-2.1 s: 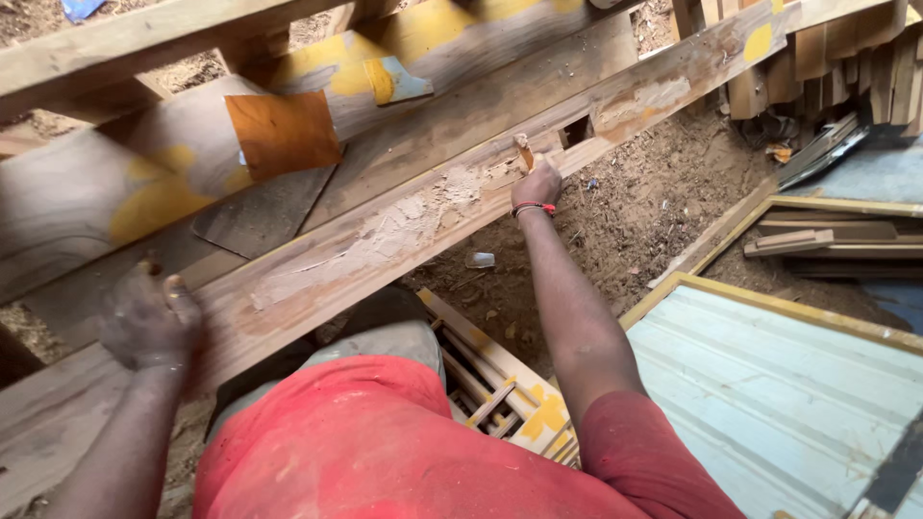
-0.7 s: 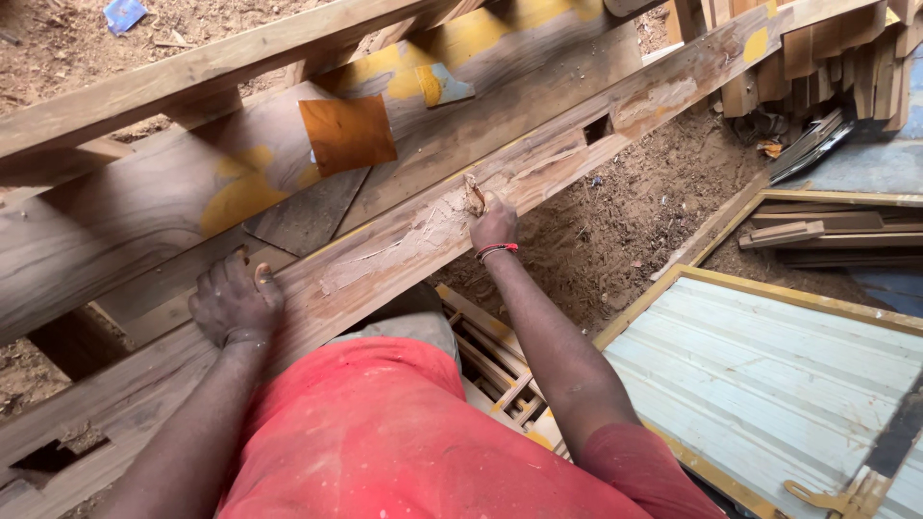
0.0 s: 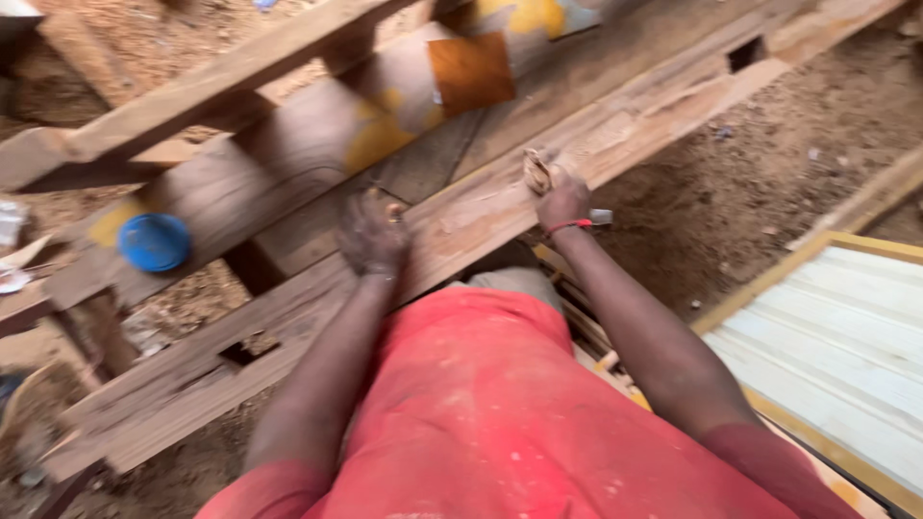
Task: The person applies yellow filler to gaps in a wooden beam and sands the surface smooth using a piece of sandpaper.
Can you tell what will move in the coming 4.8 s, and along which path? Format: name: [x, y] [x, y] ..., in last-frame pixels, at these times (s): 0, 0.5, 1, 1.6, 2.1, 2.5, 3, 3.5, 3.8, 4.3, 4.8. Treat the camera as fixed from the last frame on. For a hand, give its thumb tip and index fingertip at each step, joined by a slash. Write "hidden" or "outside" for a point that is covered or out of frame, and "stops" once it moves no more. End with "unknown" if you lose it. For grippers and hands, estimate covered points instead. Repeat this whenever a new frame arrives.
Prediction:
wide orange metal scraper with a lump of filler: [537, 172] [463, 215] [466, 271] [518, 241] [494, 264] [481, 242] [446, 262] [476, 245] [513, 248] [524, 281] [523, 276]
left hand: [395, 205]/[371, 189] [378, 241]/[357, 213] [375, 251]/[352, 226] [371, 244]/[348, 216] [381, 251]/[365, 223] [384, 266]/[375, 237] [379, 260]/[372, 232] [392, 242]/[388, 220] [404, 258]/[398, 231] [424, 320]/[429, 274] [312, 272]/[263, 237]
right hand: [550, 187]/[548, 172] [484, 228]/[480, 223] [465, 271]/[451, 254] [518, 246]/[517, 231] [491, 272]/[494, 255] [484, 256]/[489, 242] [461, 276]/[462, 253] [474, 263]/[477, 243] [501, 255]/[502, 261] [513, 289]/[508, 290] [509, 279]/[505, 273]

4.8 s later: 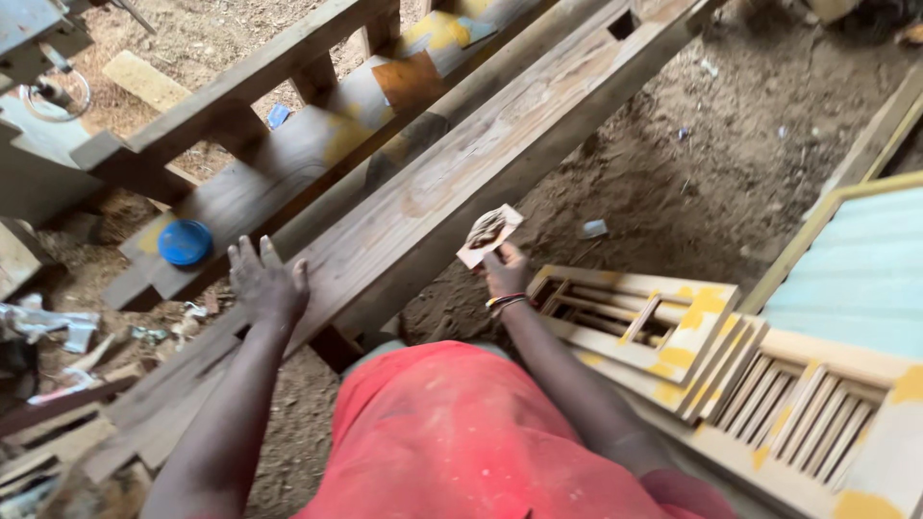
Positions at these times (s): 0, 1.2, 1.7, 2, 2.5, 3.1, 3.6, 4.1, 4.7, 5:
wide orange metal scraper with a lump of filler: [489, 236] [396, 252] [408, 251] [400, 256] [409, 257] [353, 310] stops
narrow orange and silver putty blade: hidden [403, 262] [412, 266] [395, 282] [398, 292] [414, 334] [438, 319] [406, 317] [364, 312] [395, 306]
left hand: [303, 264]/[260, 239] [345, 348]/[344, 316] [338, 319]/[347, 287] [328, 317]/[337, 286] [323, 328]/[332, 304] [342, 321]/[349, 301] [325, 347]/[328, 324] [312, 416]/[302, 398] [335, 440]/[329, 425] [321, 434]/[319, 422]
right hand: [486, 250]/[482, 245] [411, 271]/[411, 244] [413, 284]/[422, 266] [402, 301]/[408, 273] [397, 305]/[409, 276] [406, 338]/[425, 326] [455, 314]/[435, 300] [411, 325]/[402, 307] [370, 319]/[363, 310] [408, 310]/[413, 299]

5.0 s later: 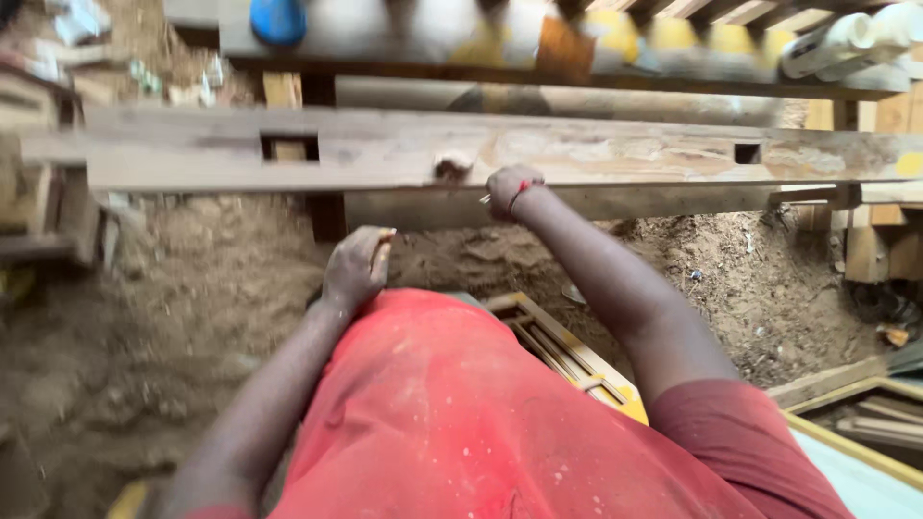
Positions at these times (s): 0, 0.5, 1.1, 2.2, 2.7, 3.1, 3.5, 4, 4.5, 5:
narrow orange and silver putty blade: [486, 199] [517, 203] [634, 250] [653, 198] [646, 184] [663, 184] [662, 180] [678, 177] stops
left hand: [386, 247]/[389, 236] [458, 230]/[465, 219] [597, 221]/[601, 215] [631, 132]/[632, 127] [624, 133]/[625, 127] [628, 136]/[627, 130] stops
right hand: [497, 209]/[502, 205] [535, 216]/[525, 207] [655, 243]/[639, 233] [657, 191]/[659, 178] [636, 197]/[651, 174] [661, 189]/[663, 179] [658, 188]/[660, 166] [676, 181]/[676, 168] stops

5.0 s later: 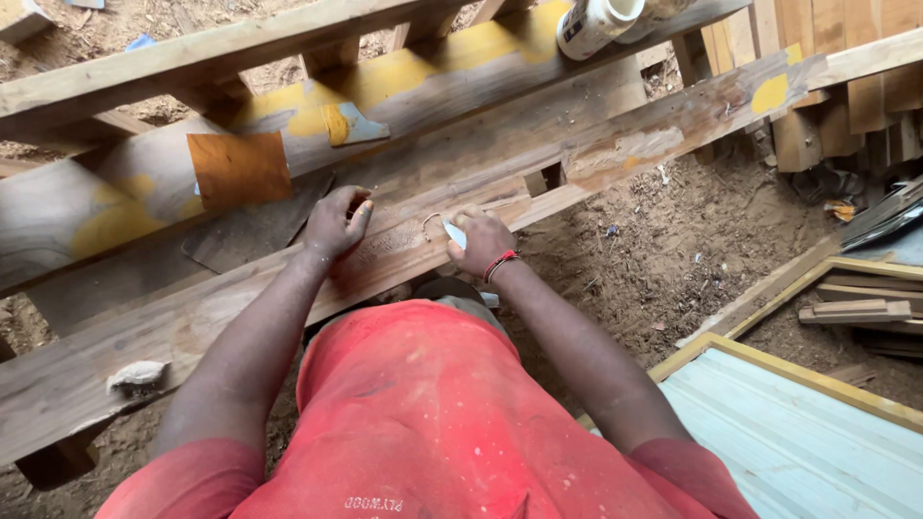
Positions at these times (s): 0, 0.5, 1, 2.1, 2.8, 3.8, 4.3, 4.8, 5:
narrow orange and silver putty blade: [454, 234] [472, 233] [485, 230] [505, 228] [542, 209] [468, 310] [481, 309] [457, 311] [445, 322]
left hand: [369, 204]/[366, 195] [370, 198]/[366, 188] [370, 192]/[365, 183] [368, 207]/[358, 200] [364, 221]/[359, 205] [466, 372]/[461, 360] [478, 370]/[472, 355] [478, 385]/[474, 370] [478, 390]/[474, 374]
right hand: [453, 243]/[454, 222] [469, 246]/[474, 220] [487, 238]/[490, 226] [501, 238]/[504, 214] [545, 225]/[541, 199] [490, 303]/[476, 311] [487, 303]/[484, 309] [463, 305]/[462, 309] [451, 313]/[446, 323]

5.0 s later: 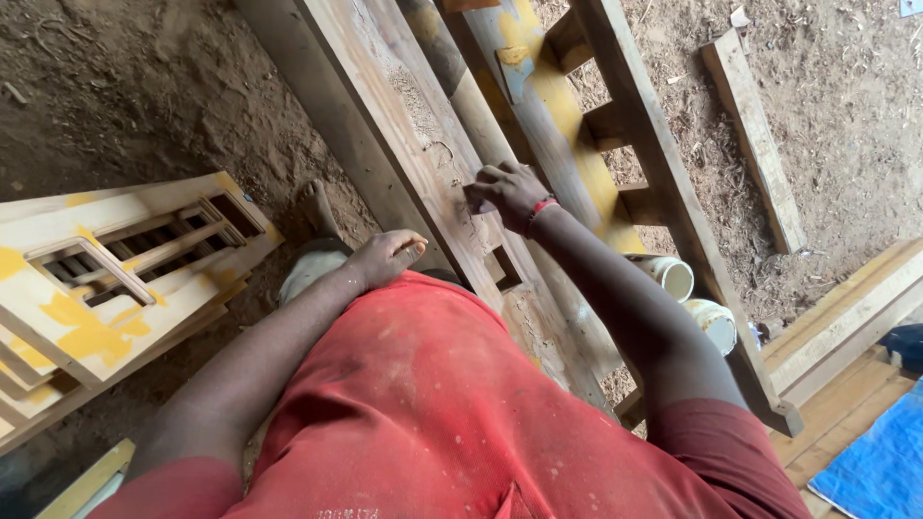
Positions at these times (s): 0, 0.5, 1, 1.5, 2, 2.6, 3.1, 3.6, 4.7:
narrow orange and silver putty blade: [476, 199] [423, 179] [380, 128] [423, 132] [491, 175] [488, 185] [450, 121] [356, 83] outside
left hand: [421, 249]/[422, 243] [389, 242]/[391, 236] [331, 222]/[334, 217] [385, 236]/[391, 230] [424, 206]/[431, 190] [440, 186]/[441, 186] [340, 95]/[342, 94] [263, 92]/[261, 94] [182, 10]/[189, 14]
right hand: [488, 201]/[474, 200] [442, 177]/[417, 178] [387, 121]/[371, 121] [417, 124]/[421, 133] [484, 194]/[494, 166] [477, 188]/[498, 171] [436, 119]/[444, 104] [352, 91]/[351, 58] outside

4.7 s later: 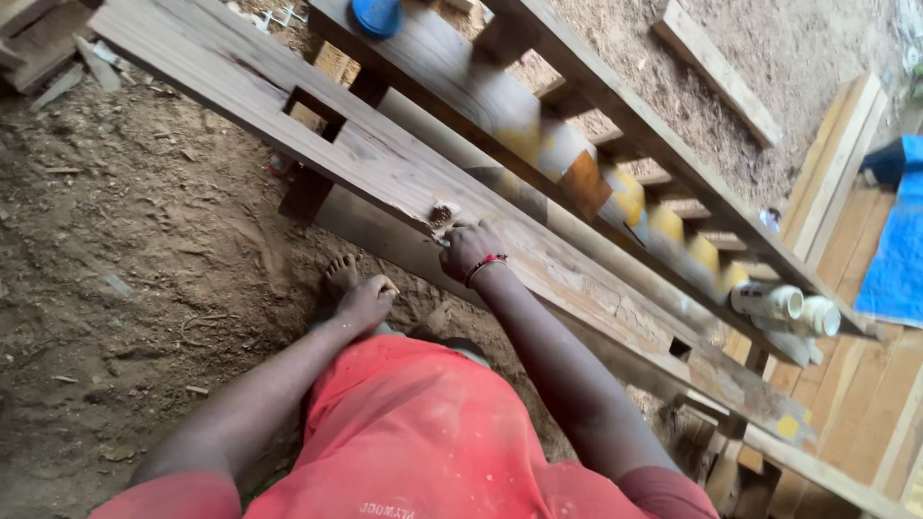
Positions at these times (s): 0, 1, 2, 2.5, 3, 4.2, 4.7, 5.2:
narrow orange and silver putty blade: [441, 239] [556, 304] [600, 263] [589, 271] [606, 296] [581, 296] [602, 306] [588, 300]
left hand: [391, 290]/[390, 288] [522, 235]/[526, 237] [585, 225]/[585, 225] [589, 219]/[587, 218] [586, 214]/[586, 213] [531, 362]/[530, 357] [531, 348]/[532, 342] [525, 335]/[529, 332]
right hand: [446, 249]/[449, 247] [569, 299]/[563, 284] [586, 270]/[606, 258] [576, 283]/[588, 269] [602, 307]/[603, 290] [594, 302]/[575, 300] [627, 312]/[599, 312] [608, 305]/[581, 299]

